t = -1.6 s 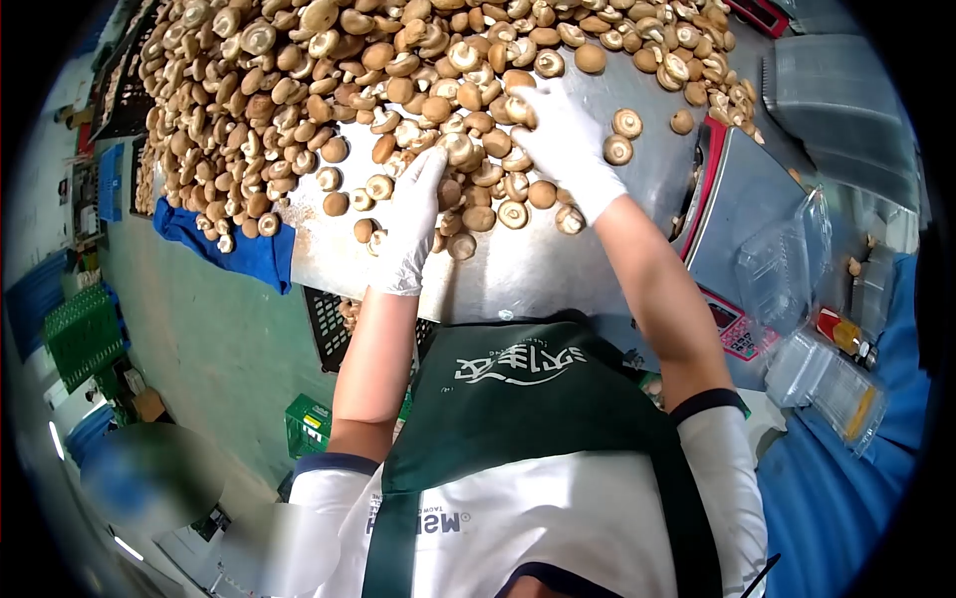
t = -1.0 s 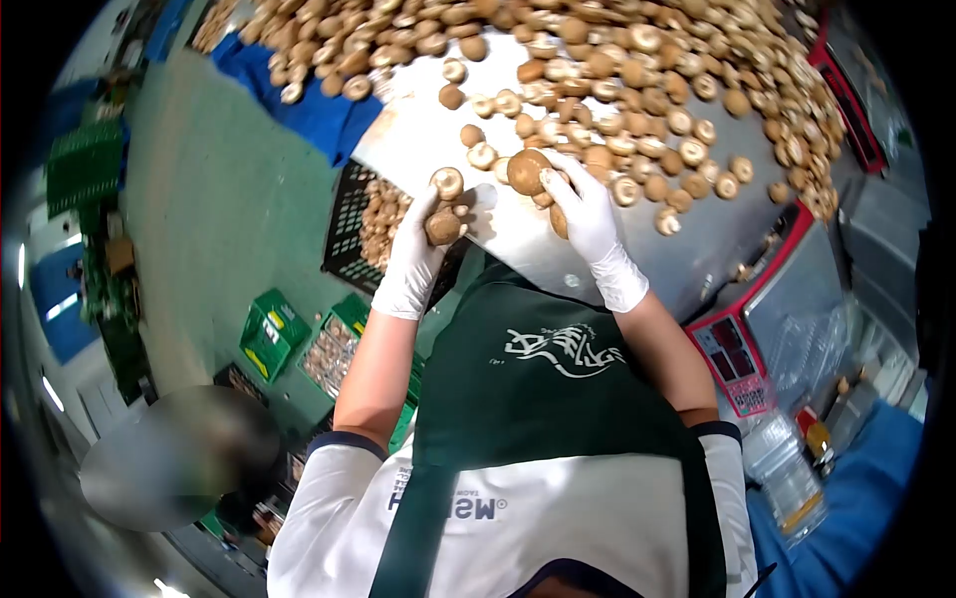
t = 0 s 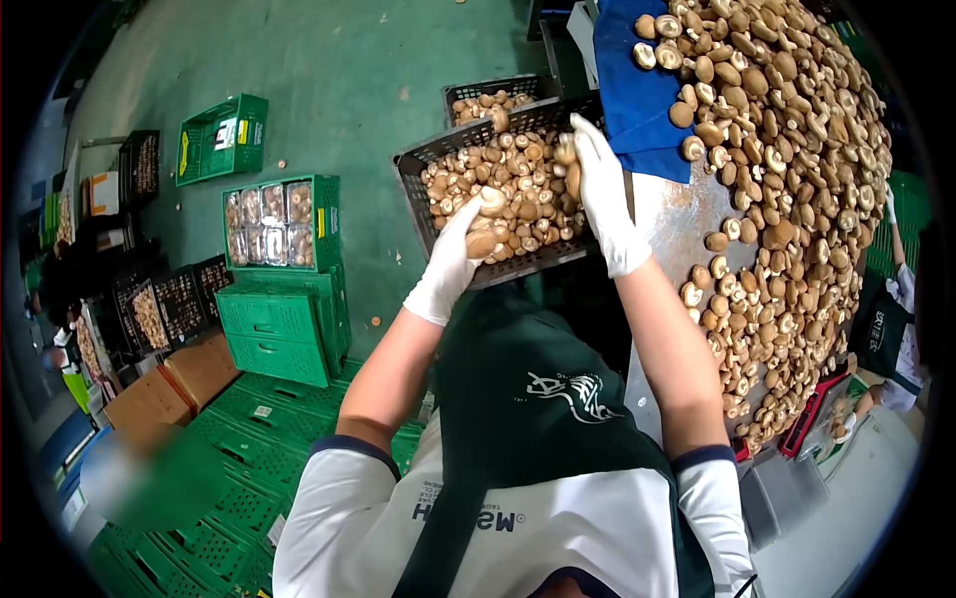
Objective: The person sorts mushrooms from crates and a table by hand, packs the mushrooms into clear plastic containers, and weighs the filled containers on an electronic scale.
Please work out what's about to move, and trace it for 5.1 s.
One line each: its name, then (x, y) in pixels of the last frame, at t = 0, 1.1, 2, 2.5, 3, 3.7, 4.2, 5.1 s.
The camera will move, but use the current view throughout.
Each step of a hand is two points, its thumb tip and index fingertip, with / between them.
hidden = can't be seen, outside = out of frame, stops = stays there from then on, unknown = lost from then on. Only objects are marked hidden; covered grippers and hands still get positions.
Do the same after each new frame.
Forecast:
handful of brown and white mushrooms: (484, 227) (509, 286) (642, 360) (662, 388) (683, 458) (690, 525) stops
handful of brown mushrooms: (571, 167) (574, 316) (667, 418) (685, 445) (694, 508) hidden hidden hidden
pair of brown mushrooms: hidden hidden hidden hidden hidden hidden (702, 531) (698, 490)
left hand: (475, 198)/(492, 194) (531, 260)/(546, 262) (688, 380)/(680, 390) (702, 417)/(698, 413) (703, 498)/(705, 488) (709, 529)/(721, 529) (687, 430)/(693, 425) (708, 467)/(696, 470)
right hand: (577, 137)/(569, 120) (580, 301)/(570, 292) (680, 416)/(681, 404) (698, 440)/(711, 428) (694, 502)/(708, 500) (704, 543)/(711, 537) (700, 549)/(707, 546) (699, 505)/(708, 498)

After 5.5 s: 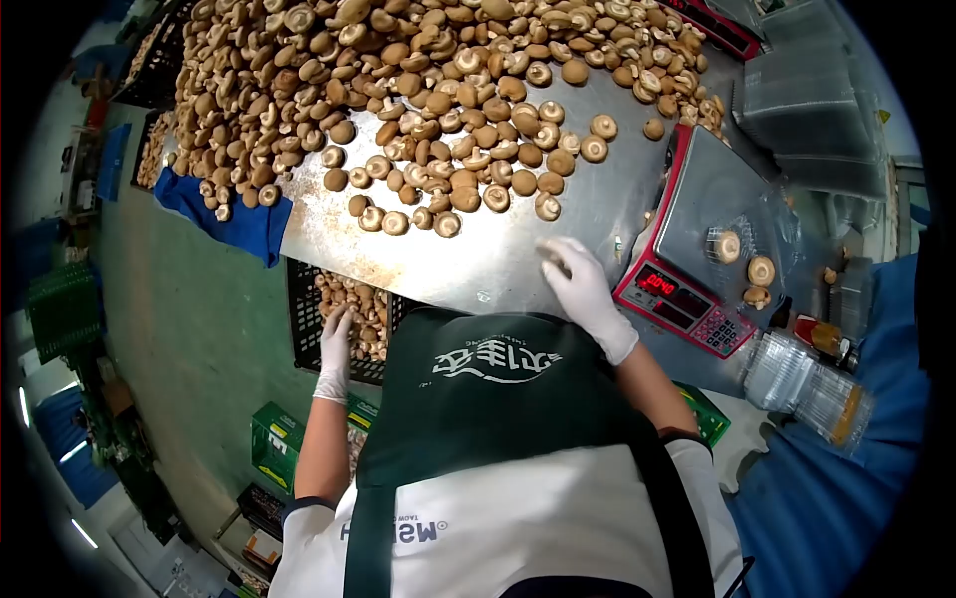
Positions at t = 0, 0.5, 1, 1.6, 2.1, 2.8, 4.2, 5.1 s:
small brown mushroom: hidden hidden (550, 106) (548, 144) hidden hidden hidden hidden
bunch of shiitake mushrooms: hidden hidden hidden hidden hidden hidden (455, 208) (432, 217)
left hand: (350, 312)/(346, 306) (362, 241)/(331, 213) (393, 173)/(369, 135) (420, 143)/(413, 128) (244, 267)/(250, 264) (309, 284)/(312, 285) (357, 280)/(322, 248) (423, 230)/(367, 188)
right hand: (547, 264)/(546, 242) (520, 167)/(535, 141) (543, 103)/(555, 90) (555, 154)/(569, 135) (515, 185)/(527, 159) (508, 183)/(524, 157) (499, 172)/(512, 152) (554, 162)/(579, 140)

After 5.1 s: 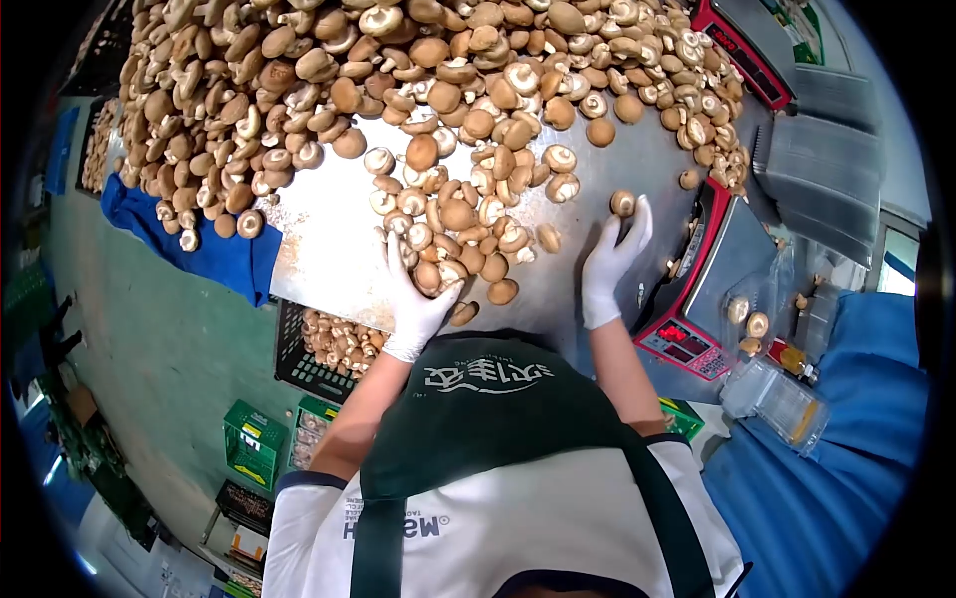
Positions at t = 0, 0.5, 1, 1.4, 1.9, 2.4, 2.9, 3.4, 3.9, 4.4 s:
bunch of shiitake mushrooms: (460, 257) (464, 271) (441, 270) (393, 307) hidden hidden hidden hidden hidden hidden
bunch of shiitake mushrooms: hidden hidden (425, 211) (425, 211) (425, 211) (470, 186) (438, 214) (331, 331) hidden hidden
left hand: (460, 281)/(392, 232) (462, 332)/(398, 264) (447, 310)/(413, 258) (406, 329)/(369, 308) (340, 360)/(295, 356) (434, 210)/(389, 151) (443, 235)/(411, 178) (371, 338)/(309, 304) (401, 350)/(338, 318) (417, 176)/(385, 136)
right hand: (606, 218)/(634, 200) (524, 250)/(543, 212) (454, 301)/(445, 244) (408, 341)/(382, 292) (379, 373)/(348, 352) (525, 185)/(559, 144) (441, 208)/(454, 171) (345, 349)/(337, 308) (472, 324)/(471, 272) (427, 185)/(431, 131)

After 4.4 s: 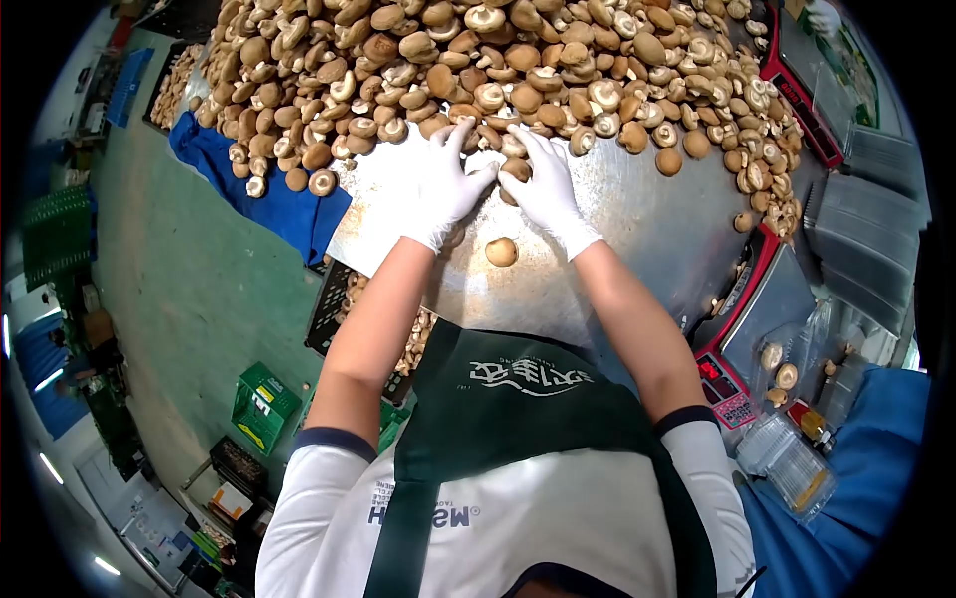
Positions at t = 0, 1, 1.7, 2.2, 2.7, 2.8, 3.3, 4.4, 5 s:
small bunch of shiitake mushrooms: (496, 167) (430, 305) hidden hidden hidden hidden hidden hidden hidden
tan mushroom with pale underside: (502, 251) (502, 251) (438, 218) (394, 301) hidden hidden hidden hidden hidden
small brown-capped mushroom: hidden (523, 144) (523, 144) (523, 144) (527, 148) (528, 147) (502, 195) (655, 265) (603, 251)
reddish-brown mushroom: hidden hidden hidden (464, 116) (464, 116) (464, 116) (464, 116) hidden (530, 137)
left hand: (496, 168)/(472, 126) (430, 317)/(427, 294) (406, 265)/(381, 230) (375, 321)/(358, 296) (429, 266)/(417, 232) (448, 257)/(438, 222) (448, 273)/(432, 233) (559, 221)/(559, 186) (540, 153)/(534, 133)
right hand: (504, 178)/(516, 129) (437, 325)/(412, 286) (434, 253)/(430, 209) (394, 317)/(385, 289) (534, 158)/(531, 134) (530, 161)/(529, 139) (518, 199)/(503, 183) (667, 264)/(653, 251) (619, 245)/(597, 239)

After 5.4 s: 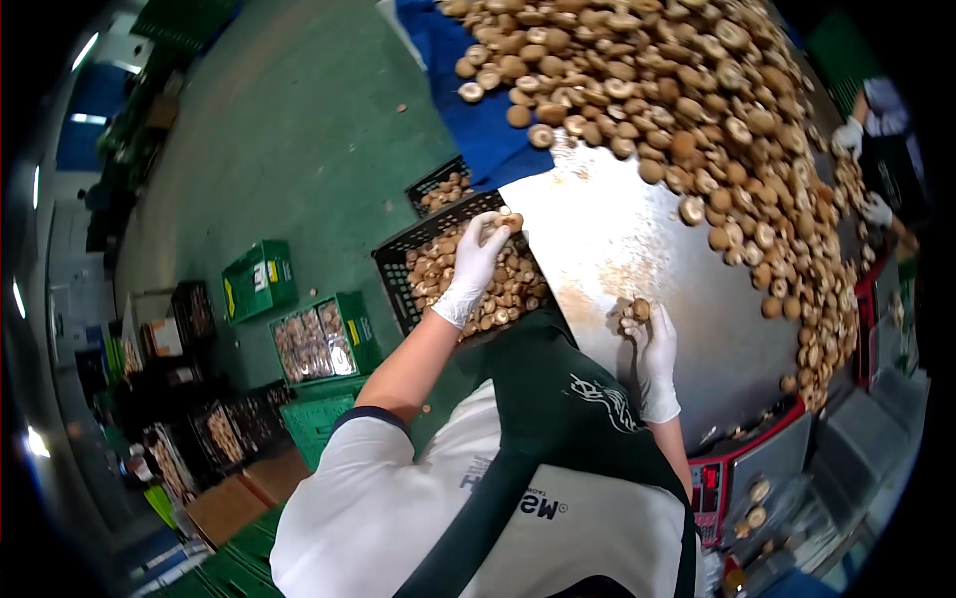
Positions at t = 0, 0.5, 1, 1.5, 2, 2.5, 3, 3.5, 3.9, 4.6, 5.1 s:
small brown-capped mushroom: (639, 311) (568, 295) (582, 291) hidden hidden hidden hidden hidden hidden hidden hidden
mushroom with wide white underside: (692, 211) (692, 211) (692, 211) (692, 211) (666, 228) (441, 247) (410, 263) (428, 231) (416, 194) hidden hidden
cluster of brown mushrooms: hidden hidden hidden (748, 233) (733, 252) (729, 271) (729, 271) (729, 271) (729, 271) hidden hidden
left hand: (507, 227)/(502, 217) (435, 192)/(438, 184) (515, 297)/(514, 272) (686, 227)/(692, 199) (669, 242)/(674, 207) (456, 255)/(438, 231) (423, 264)/(410, 254) (438, 238)/(415, 212) (433, 198)/(398, 183) (716, 181)/(721, 137) (658, 214)/(669, 181)
right hand: (654, 304)/(636, 299) (580, 287)/(565, 281) (593, 296)/(587, 277) (759, 217)/(762, 200) (725, 262)/(737, 236) (690, 188)/(701, 166) (680, 287)/(682, 265) (686, 273)/(687, 249) (686, 270)/(687, 247) (735, 164)/(753, 140) (740, 213)/(743, 202)

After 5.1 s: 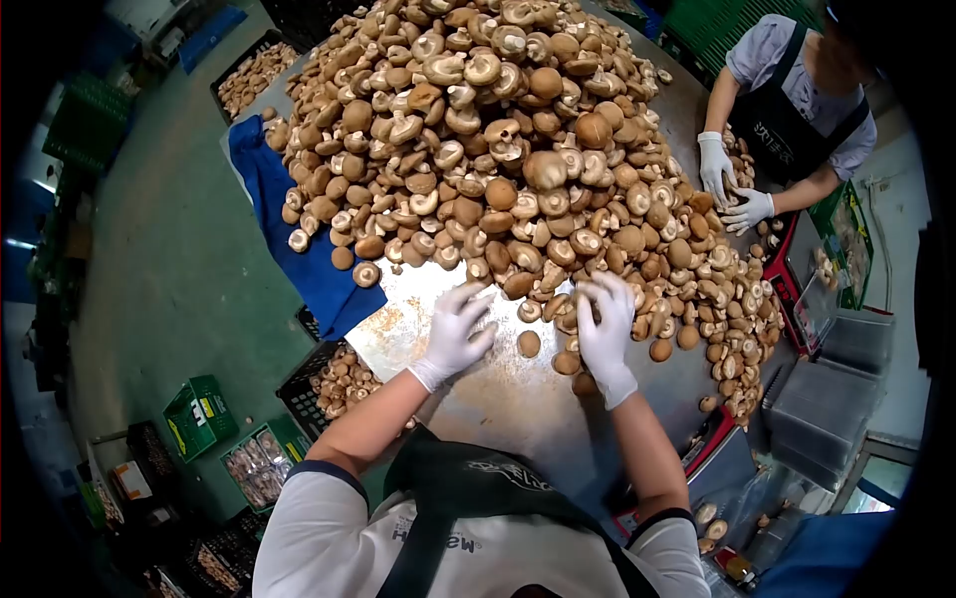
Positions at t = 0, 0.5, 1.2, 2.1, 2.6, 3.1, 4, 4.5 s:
large tan mushroom: (545, 169) (517, 159) hidden hidden hidden hidden hidden hidden
mushroom with pale underside: hidden hidden hidden (615, 504) (625, 495) (634, 488) hidden hidden
mushroom with wide white underside: hidden hidden hidden (516, 388) (516, 388) (534, 394) (499, 438) (498, 438)
round brown mushroom: hidden hidden hidden (588, 380) (588, 380) (588, 380) (513, 416) (512, 414)
left hand: (491, 325)/(491, 290) (472, 292)/(439, 249) (485, 375)/(448, 328) (350, 384)/(351, 378) (435, 374)/(426, 345) (524, 404)/(539, 378) (509, 410)/(528, 418) (506, 400)/(530, 411)
right hand: (582, 293)/(583, 280) (517, 174)/(531, 150) (568, 341)/(582, 326) (516, 450)/(518, 432) (622, 481)/(630, 461) (631, 485)/(644, 466) (563, 399)/(573, 379) (565, 400)/(568, 384)

